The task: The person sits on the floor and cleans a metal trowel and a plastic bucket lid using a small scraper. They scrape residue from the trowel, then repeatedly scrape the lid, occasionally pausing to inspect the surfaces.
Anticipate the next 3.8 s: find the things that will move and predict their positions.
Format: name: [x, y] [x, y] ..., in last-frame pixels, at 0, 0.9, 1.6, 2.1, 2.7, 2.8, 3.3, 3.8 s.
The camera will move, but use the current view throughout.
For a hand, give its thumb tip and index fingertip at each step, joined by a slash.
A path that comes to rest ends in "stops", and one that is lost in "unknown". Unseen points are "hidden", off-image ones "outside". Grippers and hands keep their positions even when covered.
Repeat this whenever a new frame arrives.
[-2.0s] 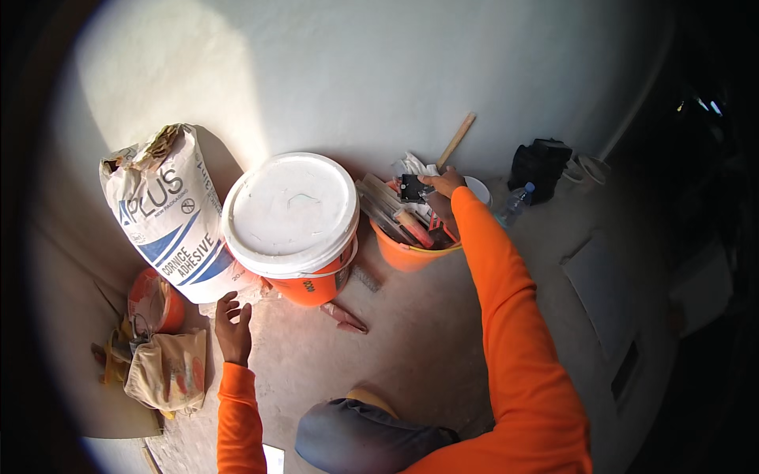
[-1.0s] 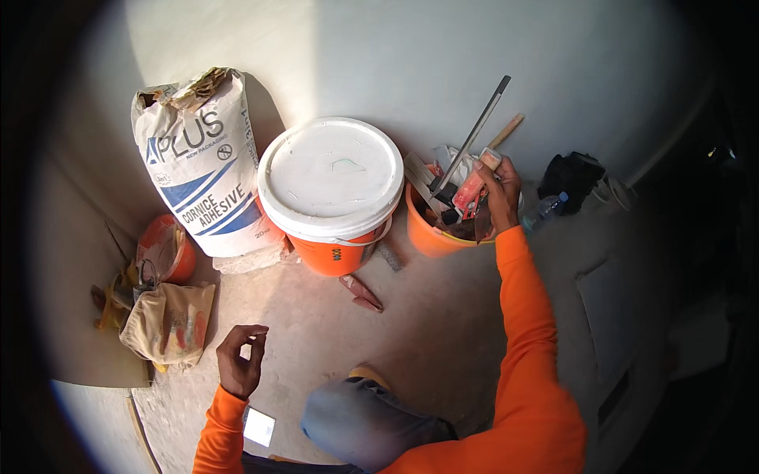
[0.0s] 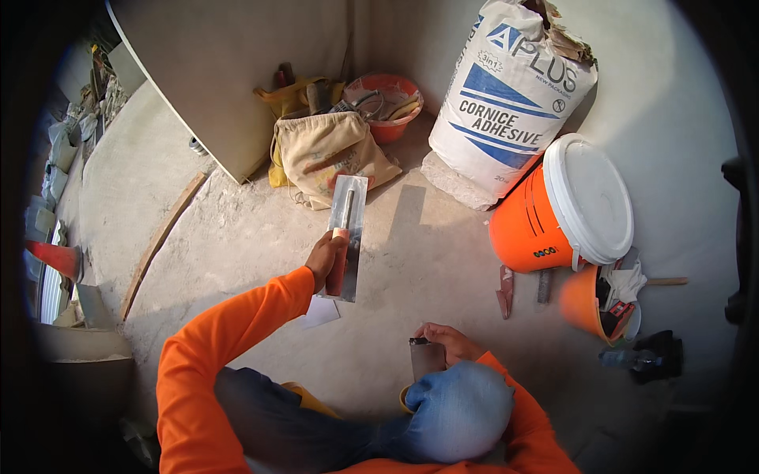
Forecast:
metal trowel with red handle: [345, 237] [389, 247] [388, 251] [387, 265] [404, 291] stops
small metal scraper with black grip: [427, 358] [411, 270] [403, 274] [438, 252] [451, 285] [448, 287] [444, 285] [443, 280]
left hand: [347, 233]/[348, 237] [389, 264]/[380, 259] [387, 266]/[378, 262] [389, 273]/[378, 269] [414, 302]/[404, 291] [411, 304]/[400, 294] [410, 307]/[398, 298] [407, 308]/[397, 302]
right hand: [424, 326]/[416, 338] [415, 271]/[422, 260] [403, 278]/[408, 264] [447, 262]/[429, 242] [450, 281]/[457, 276] [447, 286]/[455, 279] [446, 283]/[455, 272] [441, 279]/[451, 266]

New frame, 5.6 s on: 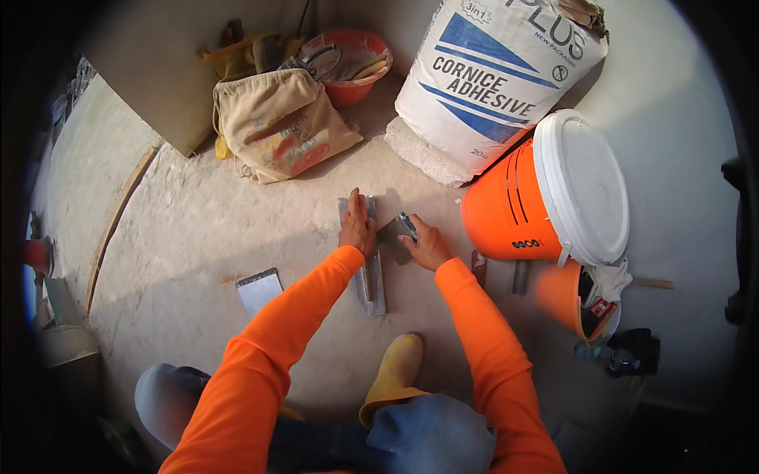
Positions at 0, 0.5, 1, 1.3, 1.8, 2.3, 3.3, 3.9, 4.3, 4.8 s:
metal trowel with red handle: [365, 258] [375, 235] [370, 238] [368, 240] [365, 241] [362, 241] [368, 257] [360, 267] stops
small metal scraper with black grip: [397, 238] [410, 244] [412, 251] [403, 267] [407, 257] [398, 263] [424, 300] stops
folded reddish-brown sandpaper: [478, 267] [478, 267] [478, 267] [478, 267] [478, 267] [478, 267] [378, 302] [383, 305] [366, 296] [372, 286]
left hand: [376, 219]/[357, 186] [393, 199]/[388, 161] [396, 202]/[394, 162] [393, 202]/[392, 161] [387, 207]/[387, 167] [382, 200]/[378, 162] [382, 201]/[375, 175] [381, 209]/[378, 181] [386, 214]/[384, 184] [392, 220]/[393, 192]
right hand: [402, 235]/[408, 224] [416, 233]/[418, 219] [411, 250]/[410, 237] [409, 250]/[406, 238] [406, 254]/[405, 242] [402, 264]/[406, 250] [385, 313]/[374, 289] [392, 296]/[376, 285] [383, 322]/[365, 291] [396, 312]/[363, 287]

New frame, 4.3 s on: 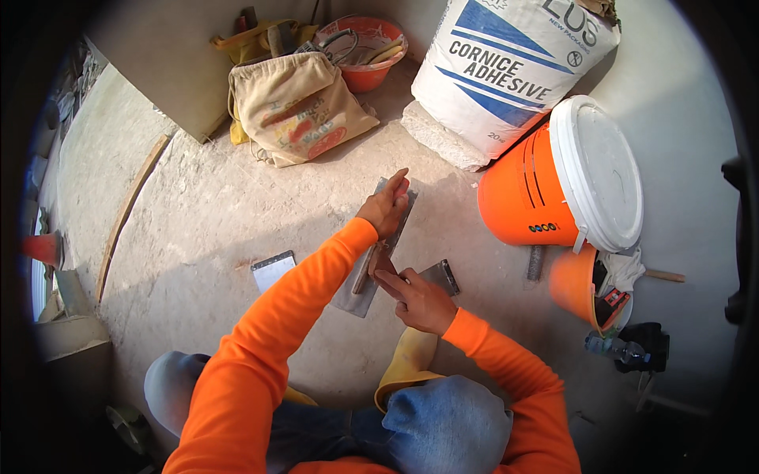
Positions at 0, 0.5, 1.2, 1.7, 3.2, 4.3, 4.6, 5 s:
metal trowel with red handle: [374, 250] [376, 254] [375, 255] [379, 256] [374, 237] [372, 245] [374, 248] [367, 223]
folded reddish-brown sandpaper: [387, 273] [393, 263] [421, 237] [440, 224] [400, 258] [403, 258] [411, 248] [384, 299]
left hand: [404, 197]/[402, 167] [410, 203]/[410, 175] [413, 206]/[415, 177] [417, 210]/[421, 180] [402, 179]/[401, 148] [405, 186]/[403, 156] [406, 188]/[406, 161] [374, 154]/[366, 127]
right hand: [400, 304]/[382, 273] [413, 295]/[381, 269] [432, 266]/[405, 239] [439, 257]/[416, 231] [408, 293]/[380, 271] [413, 281]/[382, 265] [419, 274]/[391, 259] [404, 315]/[375, 306]

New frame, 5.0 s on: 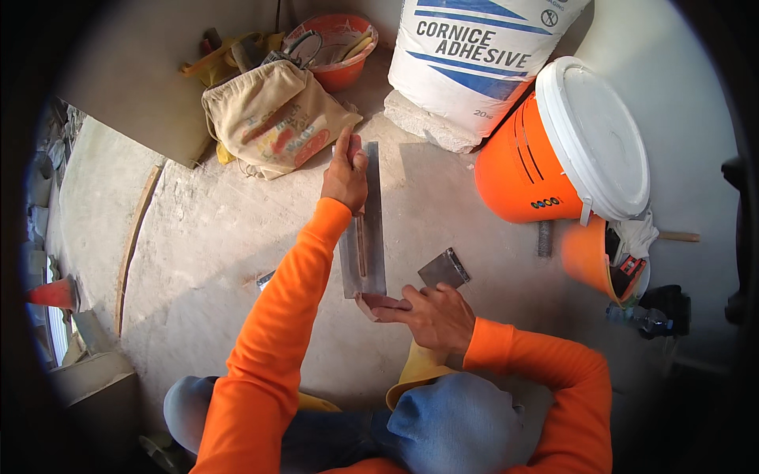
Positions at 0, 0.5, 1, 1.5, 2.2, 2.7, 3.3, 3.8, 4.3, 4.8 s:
metal trowel with red handle: [363, 223] [355, 192] [369, 202] [390, 215] [419, 207] [416, 186] [406, 218] [375, 165] [472, 57] [407, 164]
folded reddish-brown sandpaper: [377, 305] [428, 234] [468, 200] [438, 214] [455, 200] [415, 216] [427, 171] [401, 243] [481, 218] hidden
left hand: [358, 152]/[347, 126] [301, 155]/[280, 148] [309, 189]/[290, 201] [352, 222]/[330, 211] [393, 224]/[388, 202] [400, 213]/[391, 189] [371, 215]/[389, 215] [336, 172]/[358, 173] [419, 185]/[419, 142] [236, 83]/[243, 80]
right hand: [411, 312]/[381, 307] [445, 269]/[422, 246] [471, 238]/[466, 203] [438, 243]/[432, 218] [440, 234]/[436, 204] [432, 235]/[420, 210] [421, 217]/[408, 181] [417, 272]/[396, 245] [406, 168]/[417, 147] [450, 243]/[457, 233]

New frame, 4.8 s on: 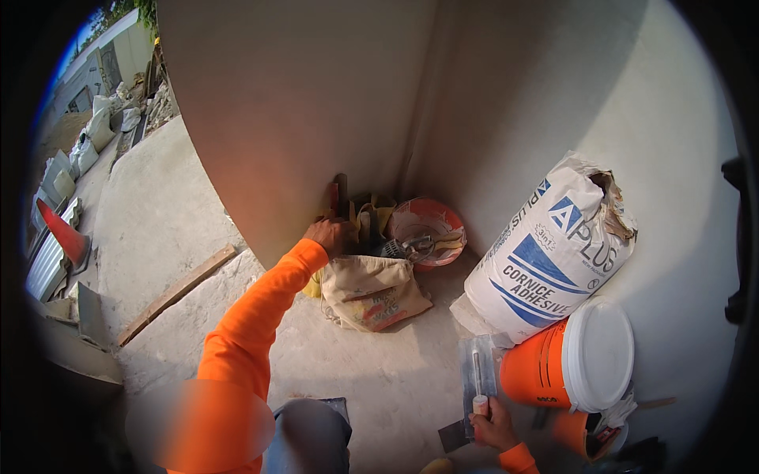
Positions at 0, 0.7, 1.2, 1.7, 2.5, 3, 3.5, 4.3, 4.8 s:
metal trowel with red handle: [479, 384] [371, 379] stops
yellow tool bag: [346, 225] [318, 259] [315, 271] [313, 264] [323, 257] [313, 266] [303, 271] [312, 269] [315, 271]
red plastic tube: hidden hidden [257, 217] [257, 217] [257, 217] [257, 217] [257, 217] [249, 234] [236, 235]
left hand: [349, 239]/[354, 238] [339, 290]/[342, 283] [313, 312]/[319, 302] [309, 284]/[305, 264] [320, 253]/[323, 248] [316, 298]/[317, 290] [331, 260]/[322, 229] [310, 235]/[301, 238] [294, 229]/[292, 246]
right hand: [472, 415]/[478, 409] [447, 354]/[448, 346] [373, 203]/[377, 202] [365, 216]/[373, 219] [419, 267]/[418, 264] [345, 246]/[344, 236] [326, 253]/[326, 238] [338, 263]/[337, 244] [349, 229]/[358, 216]

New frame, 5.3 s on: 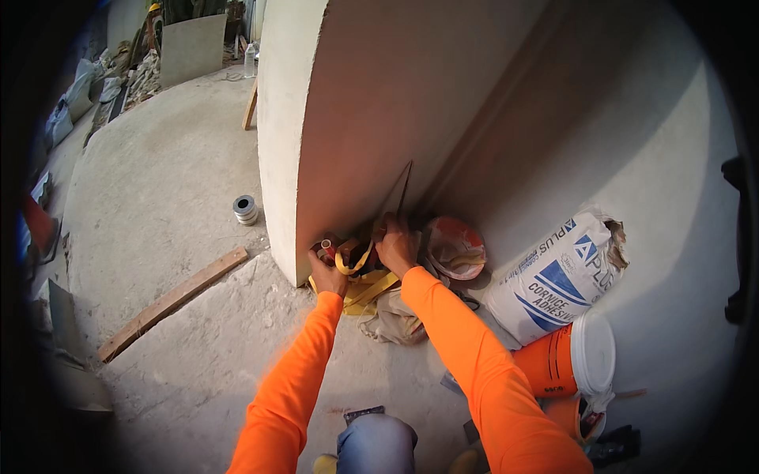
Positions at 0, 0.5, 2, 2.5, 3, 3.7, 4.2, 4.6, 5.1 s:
metal trowel with red handle: [452, 384] [452, 384] [481, 388] [455, 386] [519, 333] [498, 313] [548, 340] [536, 309] [525, 304]
red plastic tube: hidden [503, 239] [472, 318] [453, 320] [477, 326] [485, 297] [560, 328] [569, 326] [557, 322]
red plastic tube: [326, 249] [438, 283] [563, 329] [526, 319] [561, 337] [561, 346] [599, 313] [615, 335] [627, 340]
left hand: [342, 247]/[329, 250] [357, 257]/[347, 246] [461, 306]/[456, 296] [440, 305]/[434, 293] [459, 312]/[459, 310] [476, 317]/[465, 305] [472, 311]/[466, 281] [486, 323]/[488, 298] [492, 328]/[495, 302]
right hand: [380, 228]/[385, 223] [493, 225]/[521, 216] [491, 368]/[493, 367] [454, 379]/[465, 374] [515, 368]/[513, 354] [491, 363]/[493, 337] [567, 320]/[548, 323] [558, 314]/[536, 316] [554, 308]/[521, 303]

